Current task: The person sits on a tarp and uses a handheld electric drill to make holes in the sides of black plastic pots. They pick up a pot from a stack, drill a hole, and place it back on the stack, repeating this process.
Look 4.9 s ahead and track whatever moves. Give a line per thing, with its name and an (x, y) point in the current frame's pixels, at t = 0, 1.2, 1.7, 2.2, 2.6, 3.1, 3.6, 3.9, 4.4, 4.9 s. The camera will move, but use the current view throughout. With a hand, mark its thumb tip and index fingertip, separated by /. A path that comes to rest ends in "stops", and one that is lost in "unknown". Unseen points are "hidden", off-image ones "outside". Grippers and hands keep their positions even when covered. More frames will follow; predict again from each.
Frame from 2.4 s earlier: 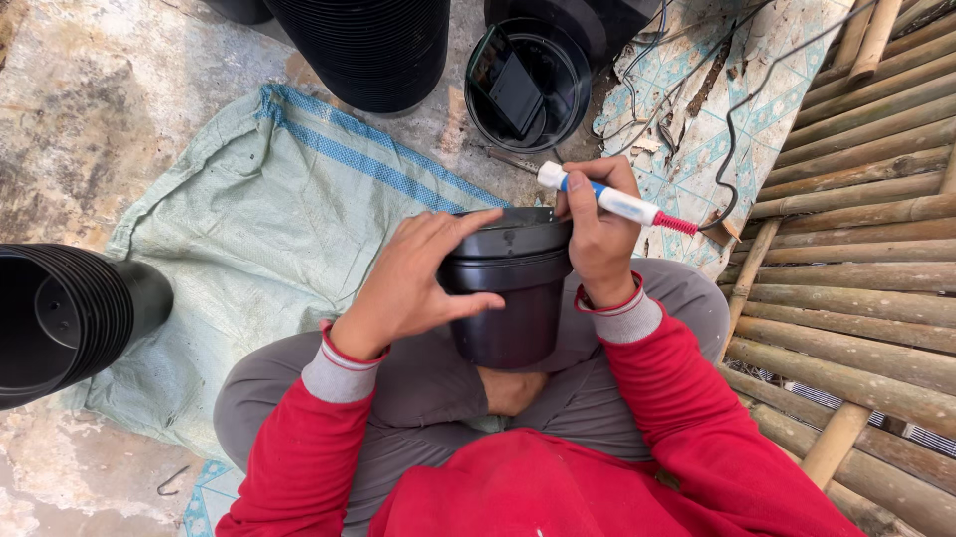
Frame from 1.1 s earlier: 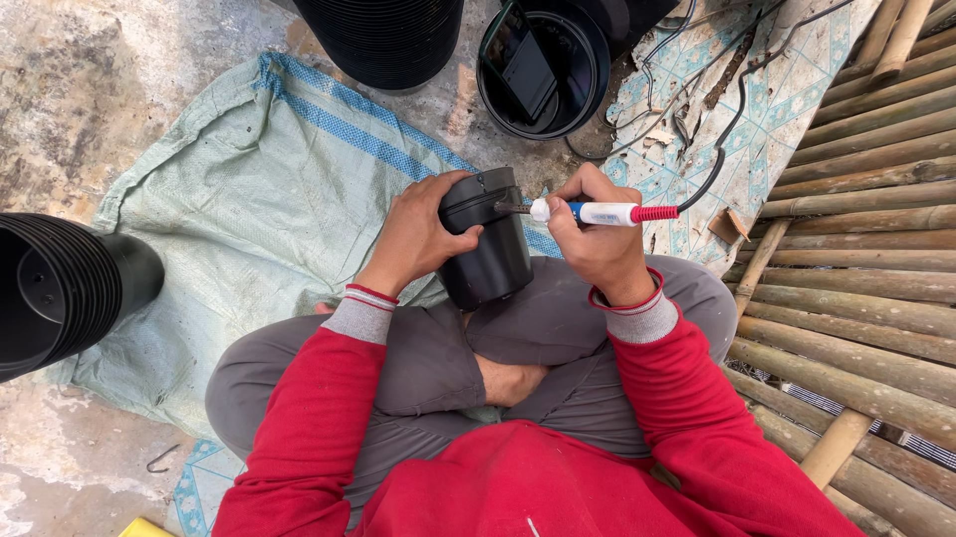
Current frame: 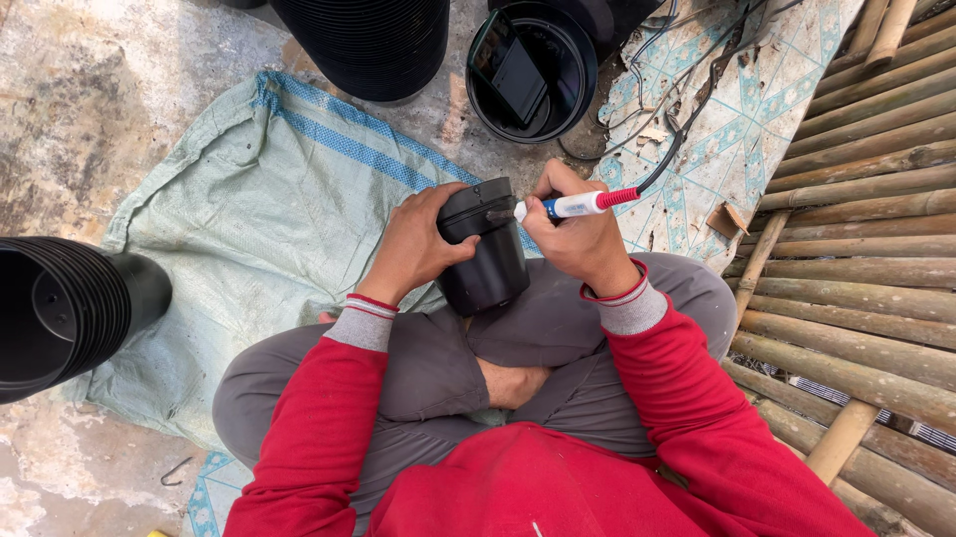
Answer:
white soldering iron with red end: (568, 206) (616, 222) (611, 157) (615, 172) (605, 199) (579, 204) (574, 205) (573, 204) (558, 206) (549, 207)
dark gray pot with holes in rim: (476, 204) (470, 198) (516, 189) (503, 212) (471, 195) stops
black plastic pot: (482, 263) (479, 259) (513, 287) (506, 279) (480, 257) stops
left hand: (477, 243)/(465, 189) (465, 240)/(455, 184) (403, 247)/(429, 159) (489, 273)/(484, 206) (471, 236)/(456, 181) (468, 237)/(454, 180) stops
right hand: (529, 202)/(546, 206) (570, 205)/(578, 209) (625, 139)/(596, 135) (584, 155)/(586, 150) (568, 189)/(576, 195) (544, 194)/(552, 200) (541, 195)/(549, 199) (537, 197)/(547, 200) (523, 201)/(534, 206) (517, 203)/(528, 206)

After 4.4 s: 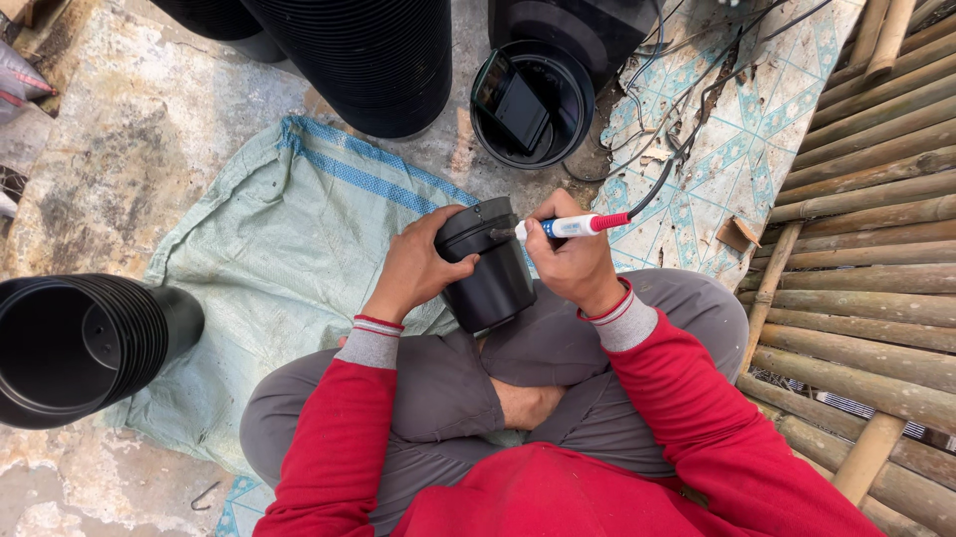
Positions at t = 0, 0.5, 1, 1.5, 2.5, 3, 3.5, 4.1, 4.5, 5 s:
white soldering iron with red end: (562, 227) (553, 228) (551, 228) (608, 230) (689, 135) (692, 140) (695, 146) (690, 153) (689, 152) (681, 151)
dark gray pot with holes in rim: (474, 221) (474, 222) (475, 223) (472, 222) outside outside (8, 38) outside outside outside
black plastic pot: (485, 279) (485, 280) (487, 280) (484, 280) (23, 373) stops
left hand: (475, 262)/(462, 210) (475, 263)/(462, 211) (475, 264)/(464, 211) (473, 263)/(459, 213) (86, 364)/(60, 364) (33, 306)/(20, 297) unknown
right hand: (528, 223)/(539, 227) (523, 225)/(533, 228) (520, 225)/(531, 229) (571, 215)/(573, 220) (725, 106)/(704, 136) unknown

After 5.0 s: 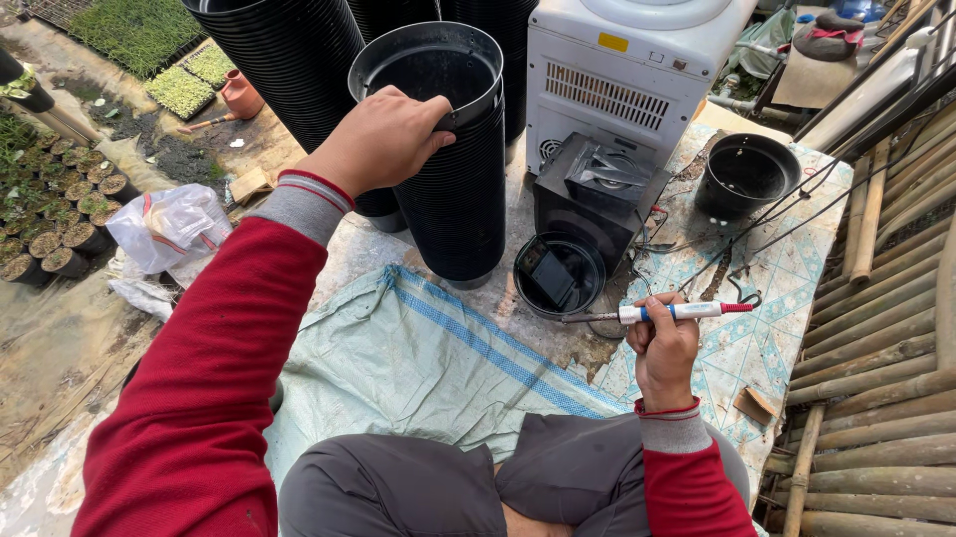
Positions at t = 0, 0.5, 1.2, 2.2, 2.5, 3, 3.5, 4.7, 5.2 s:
white soldering iron with red end: (669, 312) (667, 309) (666, 311) (653, 347) (630, 357) (595, 366) (624, 354) (585, 366) (574, 365)
dark gray pot with holes in rim: (426, 75) (410, 54) (368, 11) (507, 354) (508, 356) (511, 353) (518, 357) (510, 354) (510, 355)
black plastic pot: (456, 128) (444, 123) (431, 78) (516, 403) (509, 399) stops
left hand: (455, 138)/(433, 133) (447, 120)/(426, 112) (418, 69)/(391, 58) (511, 408)/(506, 364) (507, 395)/(499, 348) (512, 390)/(504, 342) (519, 395)/(508, 347) (507, 392)/(503, 344) (507, 394)/(503, 346)
right hand: (653, 300)/(646, 308) (651, 298)/(644, 307) (652, 297)/(645, 302) (629, 331)/(626, 327) (599, 343)/(600, 350) (564, 354)/(569, 360) (592, 343)/(600, 349) (554, 354)/(562, 363) (545, 358)/(554, 363)

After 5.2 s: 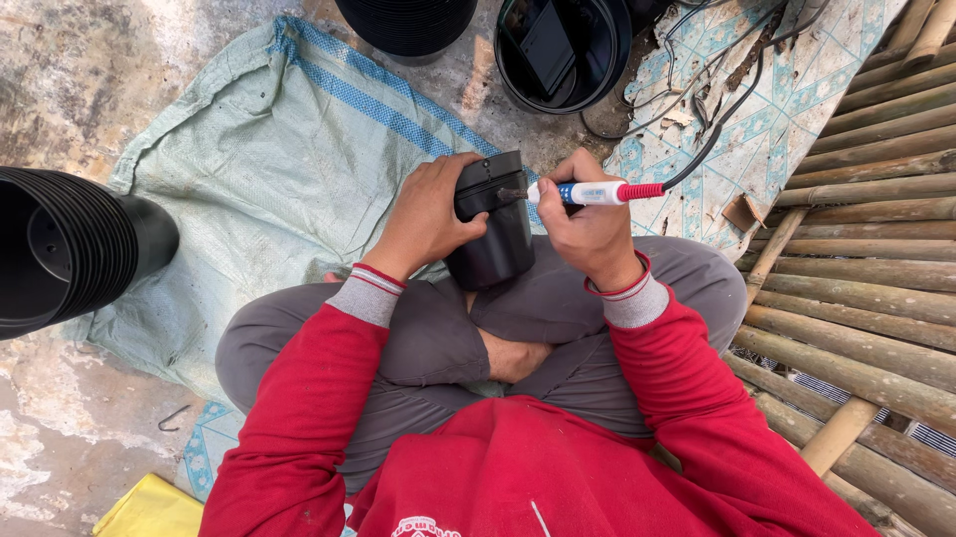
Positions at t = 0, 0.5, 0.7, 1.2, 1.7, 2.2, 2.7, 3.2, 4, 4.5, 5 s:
white soldering iron with red end: (581, 192) (571, 194) (567, 196) (563, 197) (559, 199) (629, 215) (645, 155) (625, 152) (595, 189) (587, 190) (573, 191)
dark gray pot with holes in rim: (487, 170) (486, 170) (486, 169) (486, 170) (486, 171) (483, 172) (527, 149) (512, 203) (477, 172) stops
black plastic pot: (490, 236) (489, 236) (488, 237) (488, 235) (489, 237) (487, 237) (527, 265) (509, 276) (483, 239) stops
left hand: (484, 220)/(478, 158) (482, 220)/(475, 158) (482, 221)/(475, 159) (480, 221)/(475, 160) (480, 222)/(473, 159) (479, 223)/(473, 162) (435, 248)/(448, 148) (490, 280)/(489, 197) (471, 218)/(463, 158) stops
right hand: (542, 182)/(555, 188) (531, 186)/(544, 192) (529, 188)/(543, 194) (527, 190)/(542, 194) (522, 192)/(537, 194) (583, 186)/(586, 187) (635, 123)/(598, 121) (609, 133)/(592, 135) (557, 178)/(560, 181) (548, 181)/(555, 185) (535, 186)/(545, 191)

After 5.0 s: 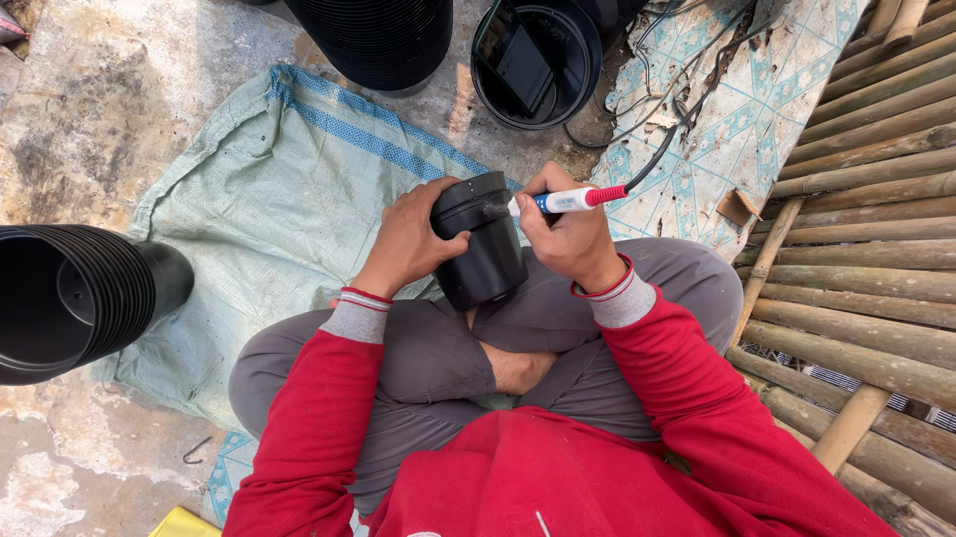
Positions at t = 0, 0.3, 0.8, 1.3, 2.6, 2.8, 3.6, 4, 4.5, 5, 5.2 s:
white soldering iron with red end: (557, 201) (548, 207) (539, 210) (537, 209) (614, 144) (617, 156) (598, 190) (583, 195) (578, 195) (562, 195) (559, 194)
dark gray pot with holes in rim: (468, 194) (466, 193) (466, 193) (466, 195) (510, 190) (509, 205) (471, 185) stops
black plastic pot: (480, 255) (477, 254) (478, 256) (477, 256) (512, 283) (509, 279) (483, 247) stops
left hand: (467, 239)/(455, 181) (465, 238)/(453, 182) (464, 239)/(451, 182) (464, 239)/(451, 182) (434, 258)/(436, 175) (471, 285)/(466, 191) (473, 227)/(464, 169) stops
right hand: (520, 200)/(530, 203) (514, 206)/(520, 208) (508, 209)/(515, 210) (506, 210)/(513, 209) (619, 128)/(585, 127) (593, 145)/(582, 140) (563, 177)/(564, 182) (543, 185)/(547, 192) (539, 185)/(544, 194) (526, 188)/(534, 198) (523, 188)/(533, 198)

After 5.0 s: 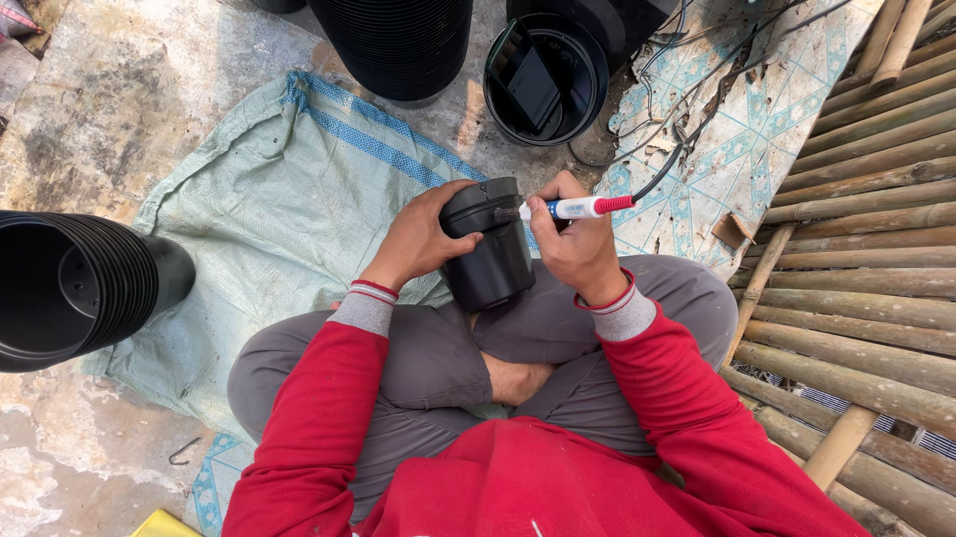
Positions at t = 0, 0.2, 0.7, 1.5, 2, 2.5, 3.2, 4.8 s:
white soldering iron with red end: (568, 209) (564, 207) (558, 206) (550, 211) (654, 160) (629, 168) (671, 152) (717, 138)
dark gray pot with holes in rim: (478, 198) (478, 199) (479, 200) (477, 199) (493, 203) (514, 216) outside outside
black plastic pot: (487, 258) (487, 259) (487, 259) (486, 259) (502, 275) (509, 288) outside hidden
left hand: (479, 239)/(475, 182) (479, 240)/(474, 183) (478, 241)/(474, 184) (478, 241)/(472, 183) (463, 260)/(463, 187) (470, 286)/(462, 179) (48, 302)/(9, 313) outside
right hand: (533, 200)/(540, 210) (530, 200)/(539, 210) (525, 201)/(535, 210) (522, 206)/(532, 213) (635, 146)/(625, 138) (615, 154)/(602, 150) (666, 139)/(652, 137) (713, 119)/(695, 114)

